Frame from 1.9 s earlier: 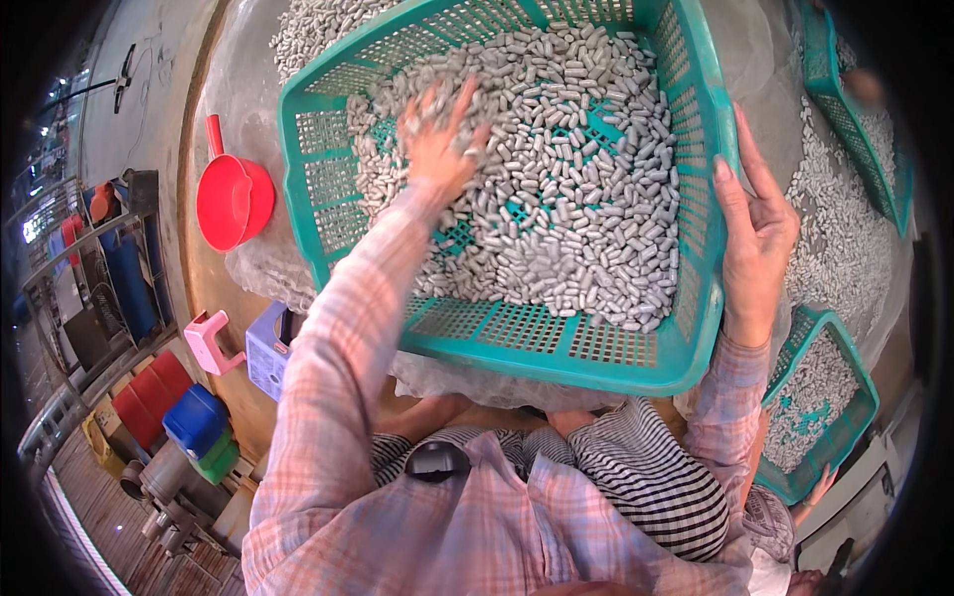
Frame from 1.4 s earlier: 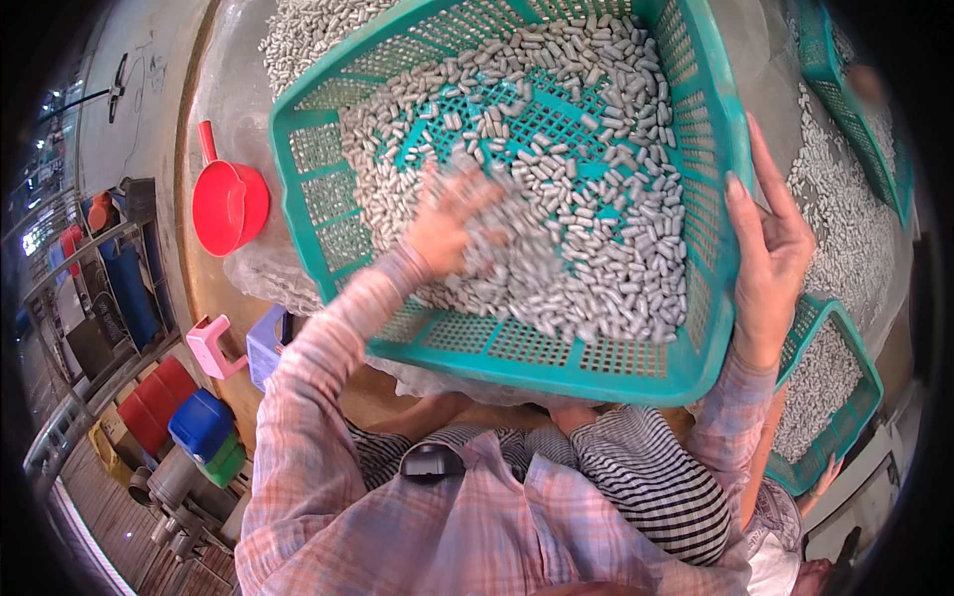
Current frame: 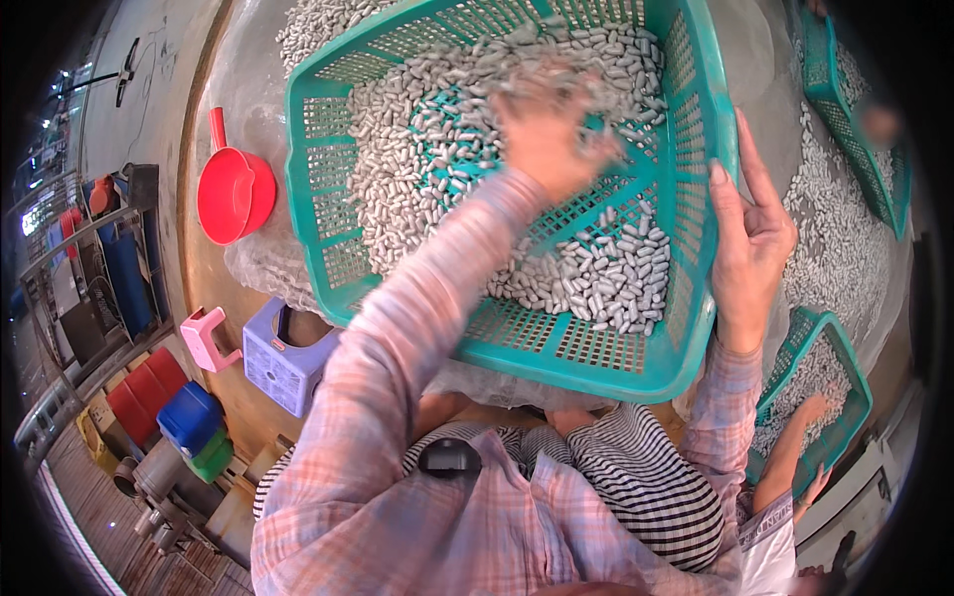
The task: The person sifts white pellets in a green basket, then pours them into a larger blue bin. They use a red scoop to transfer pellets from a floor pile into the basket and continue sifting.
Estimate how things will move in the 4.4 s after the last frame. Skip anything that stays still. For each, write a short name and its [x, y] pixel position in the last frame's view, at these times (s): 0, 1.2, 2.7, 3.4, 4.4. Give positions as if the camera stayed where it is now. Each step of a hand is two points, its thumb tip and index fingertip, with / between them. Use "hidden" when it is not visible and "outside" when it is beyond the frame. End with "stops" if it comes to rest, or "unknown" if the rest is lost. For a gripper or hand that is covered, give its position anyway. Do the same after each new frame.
left hand: [608, 153]/[589, 90] [484, 172]/[475, 125] unknown

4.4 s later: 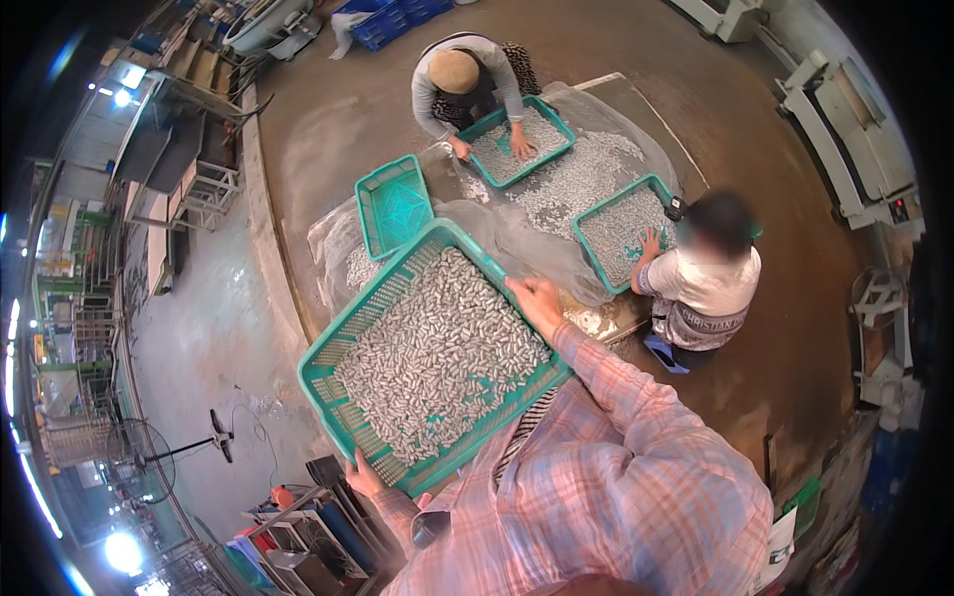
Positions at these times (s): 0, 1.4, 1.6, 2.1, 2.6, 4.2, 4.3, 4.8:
green plastic sifting basket: [438, 355] [410, 349] [381, 377] [379, 408] [420, 502] outside [391, 592] [254, 513]
left hand: [355, 449]/[356, 449] [348, 452]/[354, 452] [333, 498]/[344, 498] [365, 545]/[378, 544] outside outside outside [277, 551]/[281, 550]
right hand: [507, 281]/[518, 299] [461, 264]/[479, 282] [401, 292]/[418, 306] [363, 316]/[380, 325] [370, 447]/[384, 441] [376, 586]/[380, 580] [347, 576]/[350, 570] [236, 493]/[239, 491]

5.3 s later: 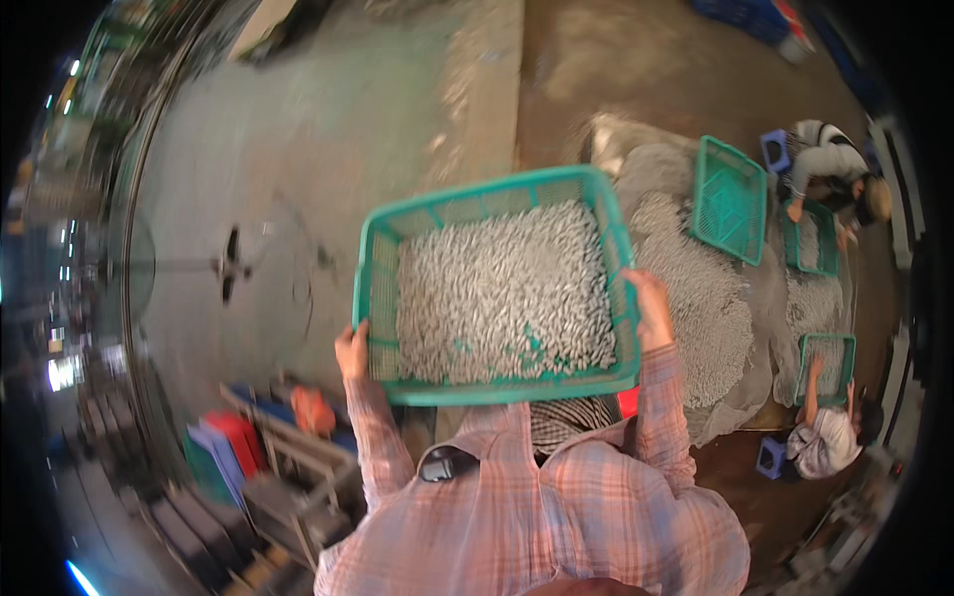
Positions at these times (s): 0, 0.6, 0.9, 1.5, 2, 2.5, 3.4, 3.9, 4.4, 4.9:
green plastic sifting basket: [498, 289] [594, 94] [668, 37] [707, 2] [767, 25] [786, 39] [772, 20] [770, 20] outside [771, 8]
left hand: [367, 319]/[367, 321] [438, 79]/[428, 88] outside outside outside [746, 41]/[740, 34] [773, 53]/[762, 52] [766, 51]/[755, 50] [696, 16]/[678, 7] [726, 4]/outside
right hand: [631, 270]/[629, 274] [699, 117]/[693, 121] [757, 117]/[751, 120] [774, 51]/[770, 51] [814, 57]/[813, 58] [813, 35]/[815, 39] outside outside outside [791, 4]/outside

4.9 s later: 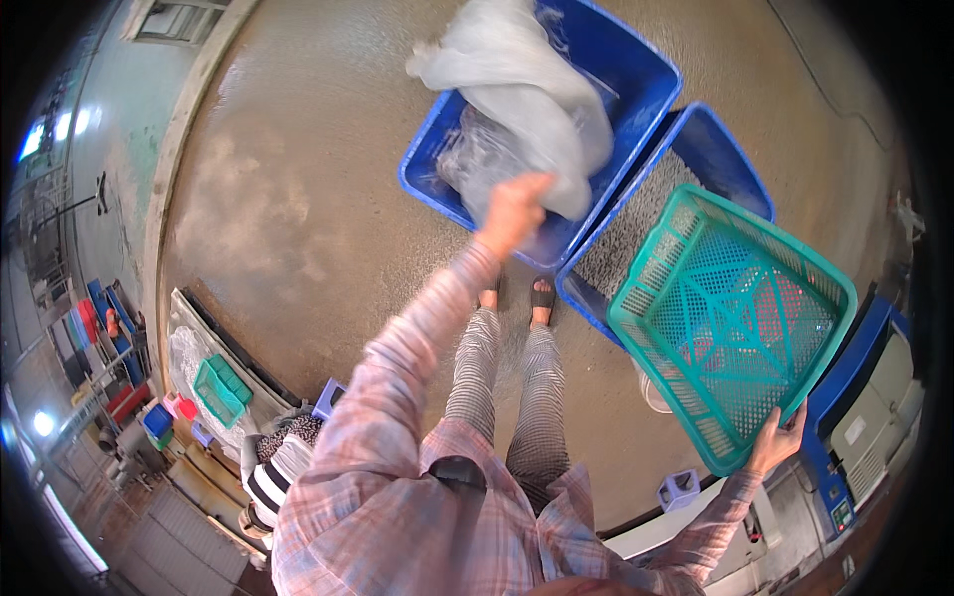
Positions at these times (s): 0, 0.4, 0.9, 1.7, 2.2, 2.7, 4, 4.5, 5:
green plastic sifting basket: [730, 325] [791, 262] [764, 144] [839, 334] [808, 19] hidden [90, 351] [151, 396] [175, 405]
crumpled white mesh cloth: [519, 107] [602, 142] [521, 127] [539, 103] [544, 98] stops
left hand: [524, 202]/[542, 174] [666, 229]/[669, 184] [450, 251]/[442, 236] [631, 201]/[633, 181] [411, 252]/[416, 239] [247, 259]/[249, 249] [186, 364]/[194, 360] [253, 340]/[268, 335] [268, 347]/[279, 344]
right hand: [780, 405]/[804, 388] [828, 365]/[852, 354] [847, 254]/[872, 240] unknown

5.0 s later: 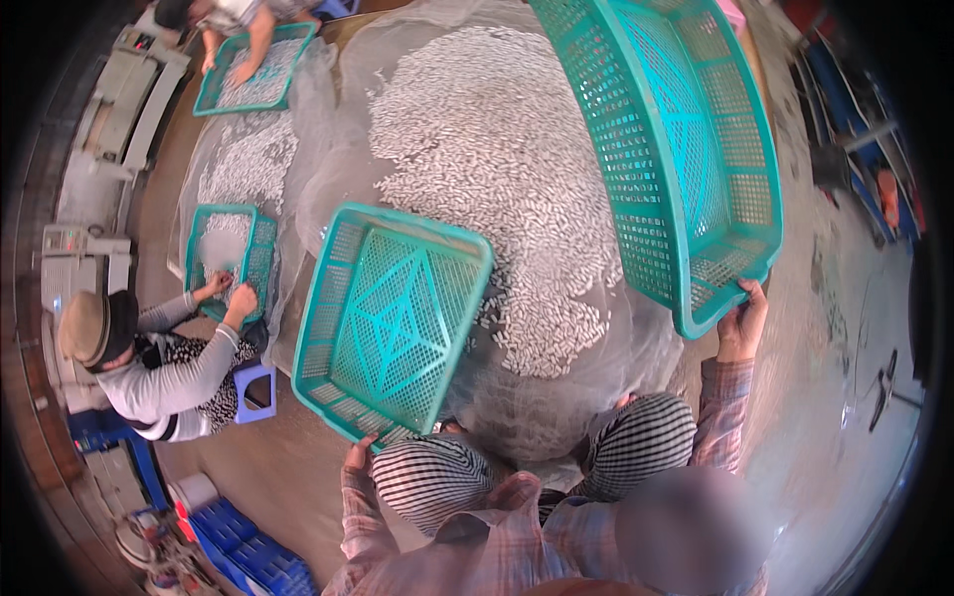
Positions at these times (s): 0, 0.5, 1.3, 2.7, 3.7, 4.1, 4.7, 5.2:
green plastic sifting basket: [671, 149] [877, 298] [640, 162] [313, 200] [313, 200] [313, 200] [321, 185] [340, 291]
green plastic sifting basket: [392, 328] [635, 187] [734, 366] stops
large translucent mesh sheet: [499, 216] [499, 216] [499, 216] [505, 290] [428, 224] [483, 299] [474, 284] [523, 263]
left hand: [370, 433]/[367, 424] [488, 265]/[494, 258] [511, 293]/[514, 267] [348, 333]/[344, 325] [206, 306]/[192, 283] [316, 429]/[311, 416] [318, 210]/[336, 210] [339, 414]/[340, 398]
right hand: [753, 280]/[749, 263] [847, 417]/[863, 407] [762, 291]/[764, 256] [602, 345]/[606, 300] [733, 128]/[715, 74] [696, 368]/[703, 347] [679, 328]/[701, 335] [717, 258]/[730, 261]

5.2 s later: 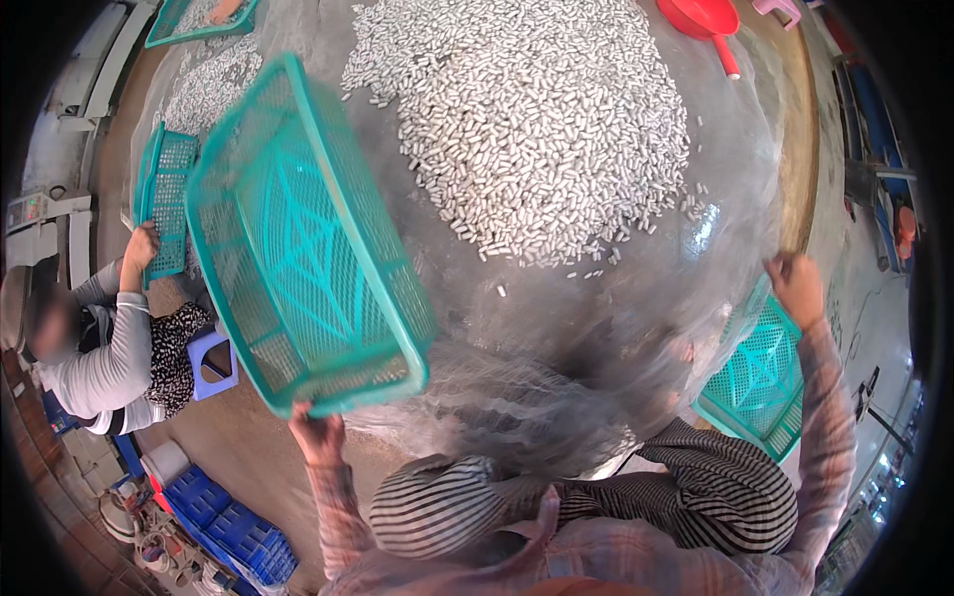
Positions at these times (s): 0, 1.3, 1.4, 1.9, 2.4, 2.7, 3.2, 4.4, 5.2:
green plastic sifting basket: [306, 241] [335, 277] stops
red plastic scoop: [699, 15] [661, 51] [651, 42] [658, 52] [649, 131] [648, 131] [640, 138] stops
large translucent mesh sheet: [552, 223] [575, 230] stops
left hand: [306, 398]/[307, 375] [499, 174]/[469, 160] [497, 174]/[466, 159] [472, 182]/[442, 177] [551, 136]/[516, 140] [680, 135]/[636, 98] [411, 79]/[399, 84] [462, 198]/[444, 183] [668, 241]/[640, 181]
right hand: [768, 258]/[778, 263] [714, 91]/[716, 43] [699, 70]/[702, 22] [698, 84]/[686, 32] [677, 176]/[693, 114] [669, 167]/[683, 134] [696, 187]/[691, 135] [696, 192]/[683, 164] [694, 183]/[679, 172]

